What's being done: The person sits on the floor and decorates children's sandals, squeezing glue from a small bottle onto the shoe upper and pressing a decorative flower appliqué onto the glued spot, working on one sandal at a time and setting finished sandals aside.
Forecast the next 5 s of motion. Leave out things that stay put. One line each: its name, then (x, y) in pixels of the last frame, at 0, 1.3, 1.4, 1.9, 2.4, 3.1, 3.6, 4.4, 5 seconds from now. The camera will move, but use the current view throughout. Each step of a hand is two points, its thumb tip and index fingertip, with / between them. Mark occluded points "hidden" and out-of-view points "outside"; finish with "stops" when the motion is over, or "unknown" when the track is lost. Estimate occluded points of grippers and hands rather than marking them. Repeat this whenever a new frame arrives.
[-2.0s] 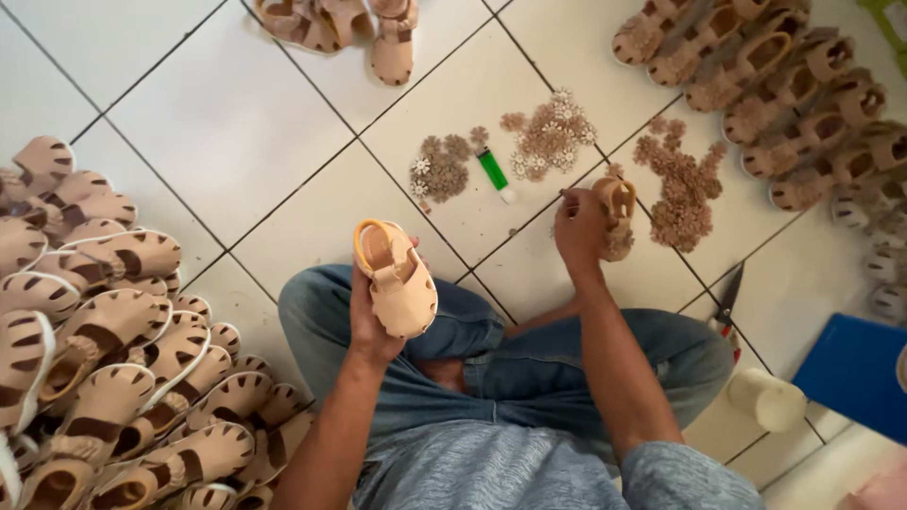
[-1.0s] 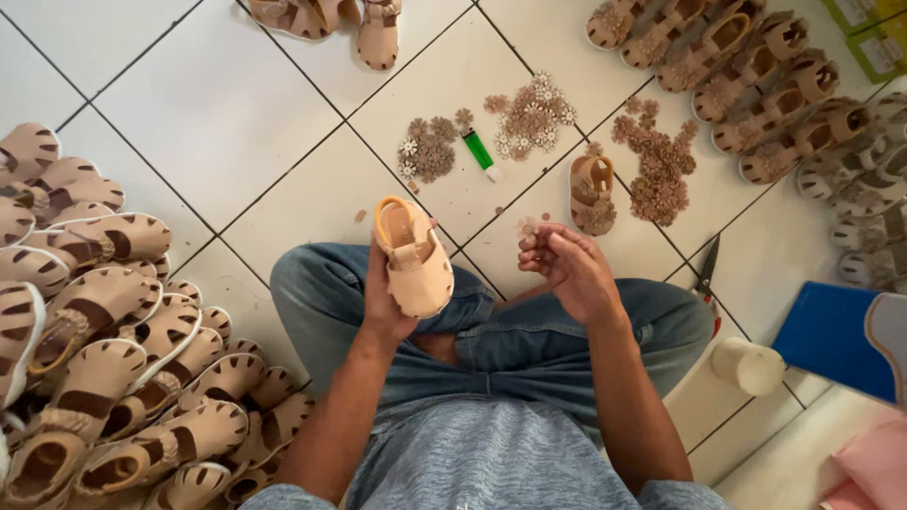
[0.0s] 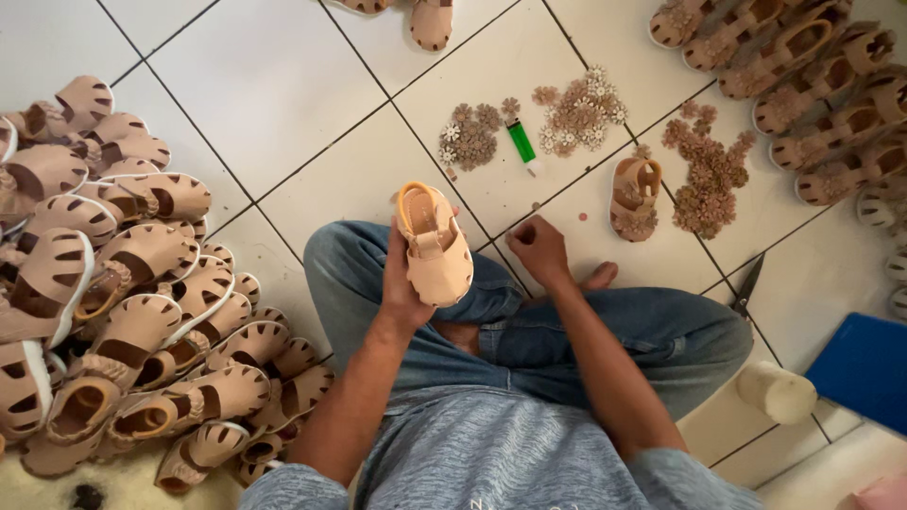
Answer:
beige child's sandal with yellow ankle lining: (435, 248) (486, 233) (485, 234) (486, 236) (488, 241) (506, 266) (504, 275) (513, 284) (510, 287)
tan flower appliqué: hidden (496, 276) (495, 275) (498, 275) (502, 281) (504, 304) (499, 309) (504, 320) (500, 321)
left hand: (396, 221)/(448, 210) (439, 208)/(484, 201) (440, 208)/(487, 203) (438, 212)/(487, 207) (441, 218)/(488, 211) (471, 227)/(515, 233) (473, 232)/(508, 243) (493, 234)/(532, 256) (490, 238)/(528, 267)
right hand: (503, 232)/(515, 230) (505, 282)/(513, 283) (506, 281)/(513, 282) (507, 277)/(512, 281) (508, 283)/(519, 297) (517, 301)/(519, 269) (496, 309)/(501, 299) (510, 332)/(508, 328) (508, 330)/(508, 329)

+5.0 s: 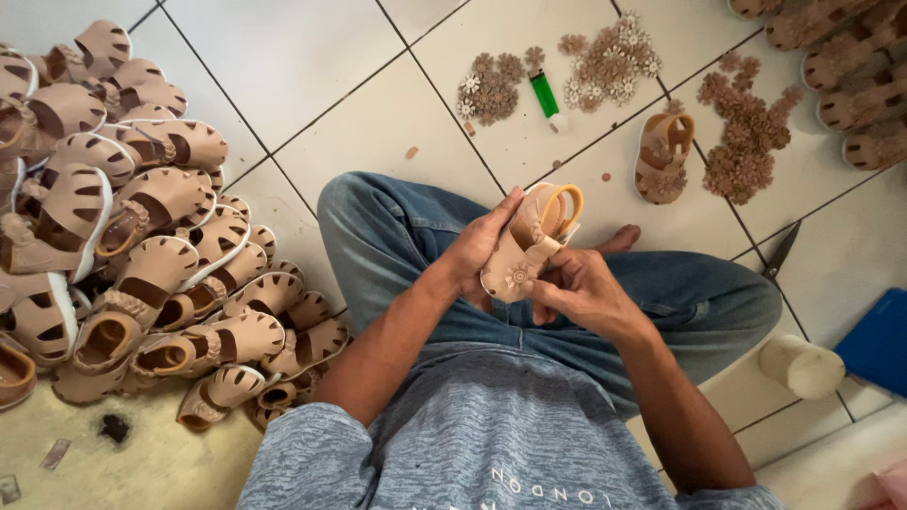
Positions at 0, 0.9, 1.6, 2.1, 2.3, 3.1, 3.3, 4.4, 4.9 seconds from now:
beige child's sandal with yellow ankle lining: (530, 242) (526, 244) (524, 220) (481, 212) (473, 205) (507, 202) (519, 203) (530, 210) (528, 214)
small white glue bottle: (558, 123) (558, 123) (558, 123) (558, 123) (558, 123) (632, 202) (643, 227) (612, 232) (613, 237)
tan flower appliqué: (519, 278) (516, 280) (515, 261) (480, 246) (475, 238) (484, 236) (492, 240) (502, 245) (500, 248)
left hand: (511, 191)/(550, 224) (505, 195)/(539, 215) (489, 180)/(520, 191) (448, 173)/(496, 181) (438, 167)/(492, 176) (485, 176)/(511, 161) (499, 182)/(525, 168) (509, 192)/(533, 181) (509, 198)/(532, 184)
right hand: (526, 285)/(526, 285) (516, 283)/(518, 286) (533, 271)/(523, 235) (583, 201)/(595, 185) (568, 158)/(596, 128) (637, 214)/(640, 196) (647, 231)/(668, 215) (617, 233)/(633, 220) (618, 234)/(636, 222)

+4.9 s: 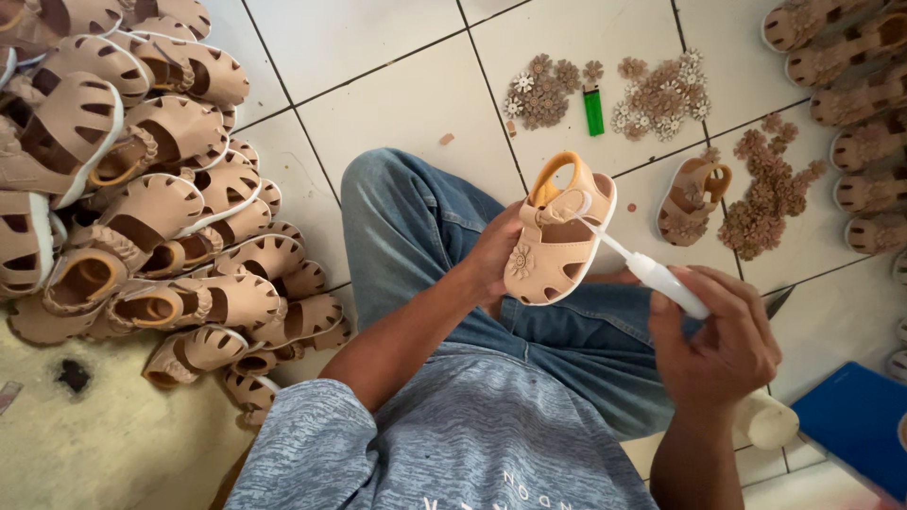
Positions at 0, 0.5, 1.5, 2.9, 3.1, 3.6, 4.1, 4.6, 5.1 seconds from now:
beige child's sandal with yellow ankle lining: (558, 232) (558, 236) (502, 227) (490, 236) (486, 239) (511, 233) (540, 235) (545, 249) (547, 253)
small white glue bottle: (665, 283) (665, 284) (634, 198) (590, 152) stops
tan flower appliqué: (522, 261) (521, 265) (470, 251) (460, 261) (456, 268) (480, 255) (505, 257) (517, 275) (518, 280)
tan flower appliqué: hidden hidden hidden hidden hidden (647, 144) (650, 202) (575, 233) (577, 235)
left hand: (544, 212)/(567, 203) (542, 211)/(566, 206) (491, 208)/(515, 199) (481, 213)/(502, 210) (474, 212)/(497, 212) (503, 201)/(523, 203) (531, 209)/(557, 203) (534, 206)/(565, 214) (530, 204)/(560, 215)
right hand: (663, 279)/(686, 271) (663, 284)/(682, 276) (629, 207)/(640, 193) (636, 153)/(645, 154) (622, 138)/(640, 128) (667, 133)/(653, 130) (661, 202)/(657, 200) (593, 241)/(593, 240) (594, 242)/(595, 243)

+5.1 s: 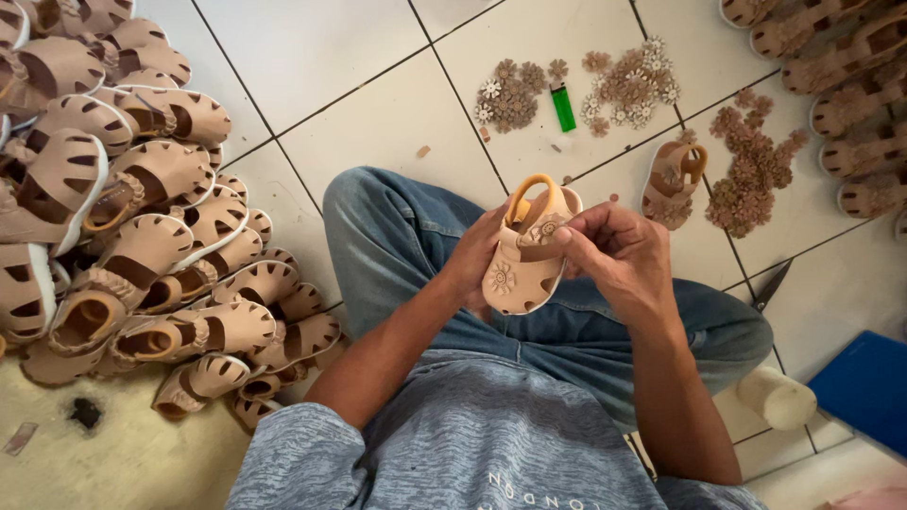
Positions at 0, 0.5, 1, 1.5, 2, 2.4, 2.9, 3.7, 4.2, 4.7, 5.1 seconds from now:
beige child's sandal with yellow ankle lining: (529, 248) (528, 247) (520, 285) (507, 304) (507, 303) (504, 309) (502, 308) (490, 301) (492, 287) (500, 281) (510, 250)
tan flower appliqué: (503, 278) (503, 278) (483, 295) (478, 308) (476, 306) (474, 311) (472, 314) (463, 317) (466, 306) (475, 299) (485, 274)
tan flower appliqué: (547, 227) (549, 229) (545, 278) (542, 307) (546, 307) (544, 312) (540, 311) (526, 309) (530, 292) (537, 281) (541, 229)
left hand: (505, 202)/(537, 209) (508, 205)/(535, 212) (522, 232)/(541, 256) (536, 254)/(545, 287) (533, 249)/(547, 284) (533, 258)/(548, 288) (532, 258)/(544, 288) (509, 254)/(532, 271) (504, 240)/(530, 256) (508, 232)/(533, 247) (499, 198)/(543, 218)
right hand: (564, 232)/(566, 232) (558, 231)/(563, 236) (580, 290)/(579, 249) (545, 317)/(542, 300) (551, 332)/(533, 283) (559, 328)/(539, 297) (540, 321)/(530, 297) (532, 323)/(525, 307) (534, 294)/(527, 278) (544, 281)/(538, 264) (574, 252)/(584, 229)

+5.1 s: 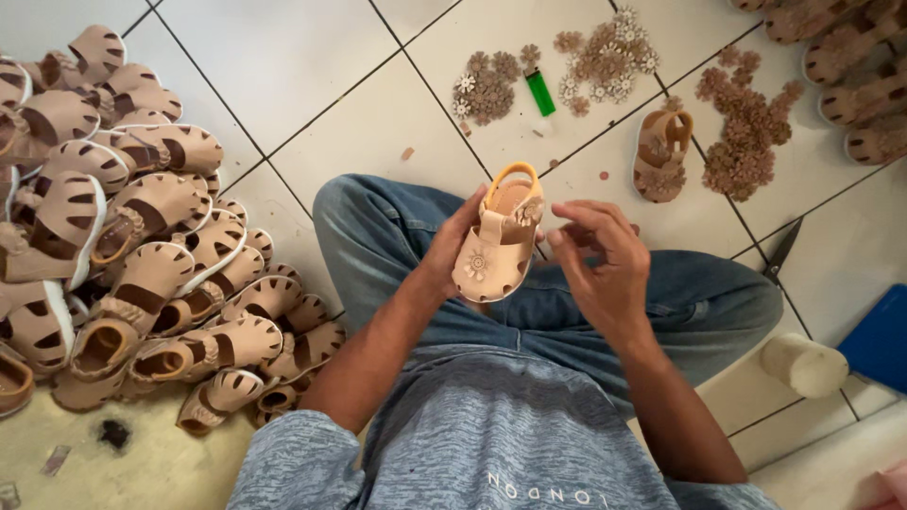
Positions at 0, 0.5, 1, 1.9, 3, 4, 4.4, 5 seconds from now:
beige child's sandal with yellow ankle lining: (499, 238) (502, 239) (501, 224) (473, 206) (484, 173) stops
small white glue bottle: (543, 129) (543, 129) (543, 129) (543, 129) (604, 270) (605, 269) (606, 269) (614, 266)
tan flower appliqué: (476, 265) (487, 270) (502, 255) (482, 232) (533, 189) stops
tan flower appliqué: (527, 214) (533, 216) (527, 201) (489, 172) (495, 120) stops
left hand: (481, 188)/(528, 202) (483, 193)/(527, 205) (466, 187)/(517, 188) (429, 182)/(482, 174) (473, 208)/(461, 158) stops
right hand: (555, 232)/(561, 207) (546, 217)/(553, 206) (555, 231)/(559, 213) (542, 152)/(571, 120) (608, 268)/(624, 262) (610, 267)/(624, 259) (609, 267)/(626, 260) (615, 268)/(633, 258)

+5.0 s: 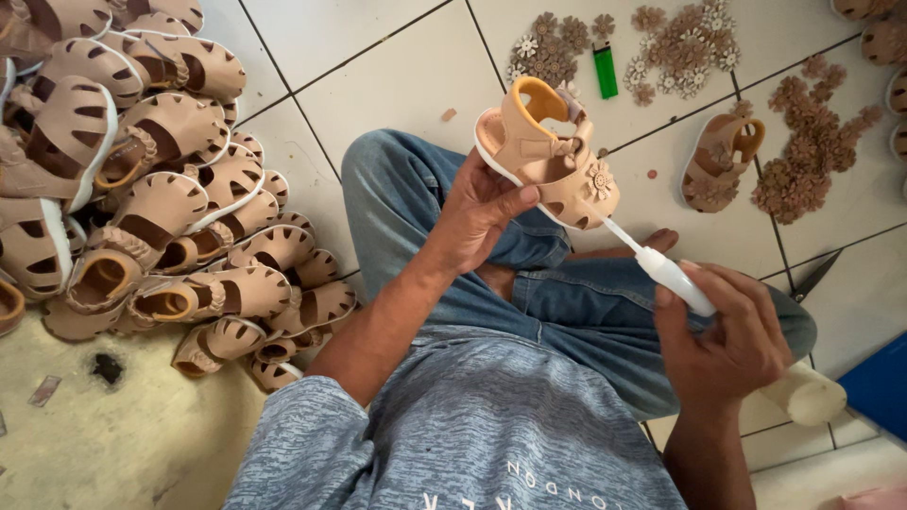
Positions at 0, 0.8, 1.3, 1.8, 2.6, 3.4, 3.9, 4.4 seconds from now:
beige child's sandal with yellow ankle lining: (547, 156) (548, 160) (550, 161) (546, 157) (483, 136) (485, 141) (481, 140) (455, 148)
small white glue bottle: (673, 279) (664, 276) (664, 278) (657, 272) (618, 126) (605, 115) stops
tan flower appliqué: (598, 180) (600, 186) (603, 188) (597, 181) (524, 144) (520, 150) (520, 148) (494, 153)
tan flower appliqué: (571, 96) (573, 104) (575, 107) (569, 102) (480, 87) (480, 93) (477, 94) (449, 101)
left hand: (532, 190)/(527, 133) (533, 196)/(527, 137) (536, 198)/(528, 139) (532, 192)/(521, 133) (475, 167)/(471, 129) (474, 170)/(467, 130) (471, 167)/(469, 131) (447, 178)/(438, 138)
right hand: (667, 279)/(692, 273) (660, 279)/(685, 265) (661, 280)/(684, 271) (654, 276)/(680, 261) (605, 129)/(622, 125) (641, 100)/(662, 91) (589, 144)/(598, 133) (533, 76)/(546, 57)

